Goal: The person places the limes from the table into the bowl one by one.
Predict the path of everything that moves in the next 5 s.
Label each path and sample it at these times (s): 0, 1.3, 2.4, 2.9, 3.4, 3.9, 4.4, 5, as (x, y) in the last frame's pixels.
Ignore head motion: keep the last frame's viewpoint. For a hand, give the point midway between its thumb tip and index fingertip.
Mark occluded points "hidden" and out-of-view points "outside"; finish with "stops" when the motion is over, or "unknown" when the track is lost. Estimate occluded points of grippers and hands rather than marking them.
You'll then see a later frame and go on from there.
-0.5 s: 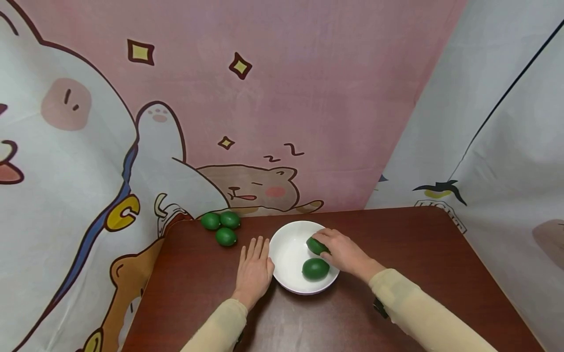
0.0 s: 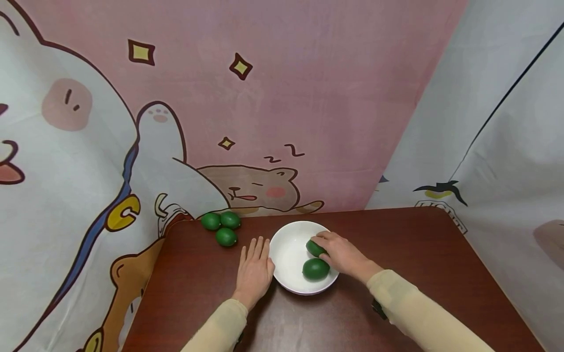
right hand: (322, 248) (321, 252) (331, 243) (336, 242) (340, 245) (341, 247) stops

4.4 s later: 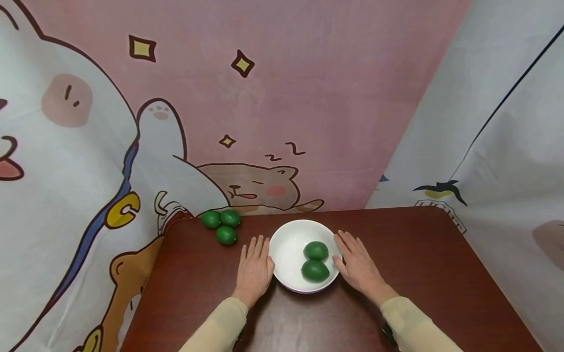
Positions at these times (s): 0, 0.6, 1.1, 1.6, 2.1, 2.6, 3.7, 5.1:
left hand: (275, 248) (275, 248) (275, 249) (275, 249) (274, 252) (266, 249) (237, 237) (237, 235)

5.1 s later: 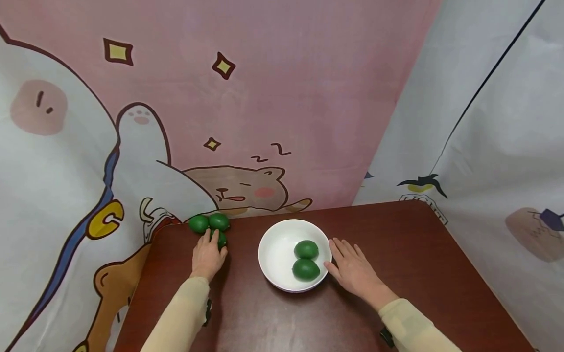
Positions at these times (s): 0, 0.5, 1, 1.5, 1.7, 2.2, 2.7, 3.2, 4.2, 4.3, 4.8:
green lime: (216, 240) (216, 240) (218, 244) (220, 248) (221, 251) (222, 256) (224, 258) (226, 260) (233, 254) (234, 254) (240, 249)
left hand: (226, 238) (227, 238) (228, 241) (229, 246) (230, 248) (232, 254) (235, 257) (237, 259) (243, 251) (244, 250) (250, 245)

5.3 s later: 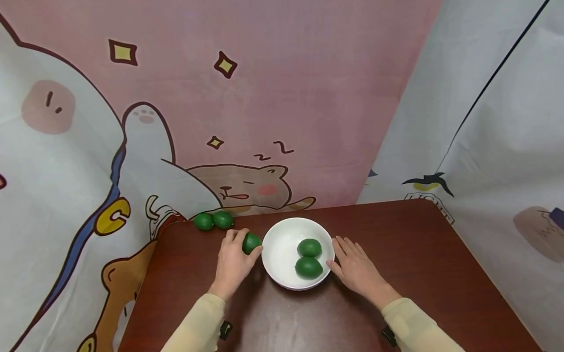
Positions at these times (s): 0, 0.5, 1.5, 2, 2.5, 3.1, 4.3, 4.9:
green lime: (251, 243) (264, 247) (277, 256) (280, 258) (284, 261) (288, 266) stops
left hand: (261, 240) (275, 244) (287, 253) (292, 256) (295, 260) (300, 267) (301, 273) (300, 274)

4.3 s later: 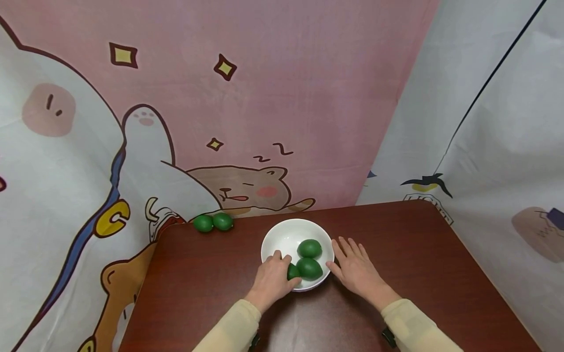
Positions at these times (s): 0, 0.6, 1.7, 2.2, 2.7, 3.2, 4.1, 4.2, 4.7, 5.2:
left hand: (301, 274) (300, 275) (298, 270) (295, 267) (286, 262) (274, 256) (254, 240) (252, 239) (246, 236) (242, 232)

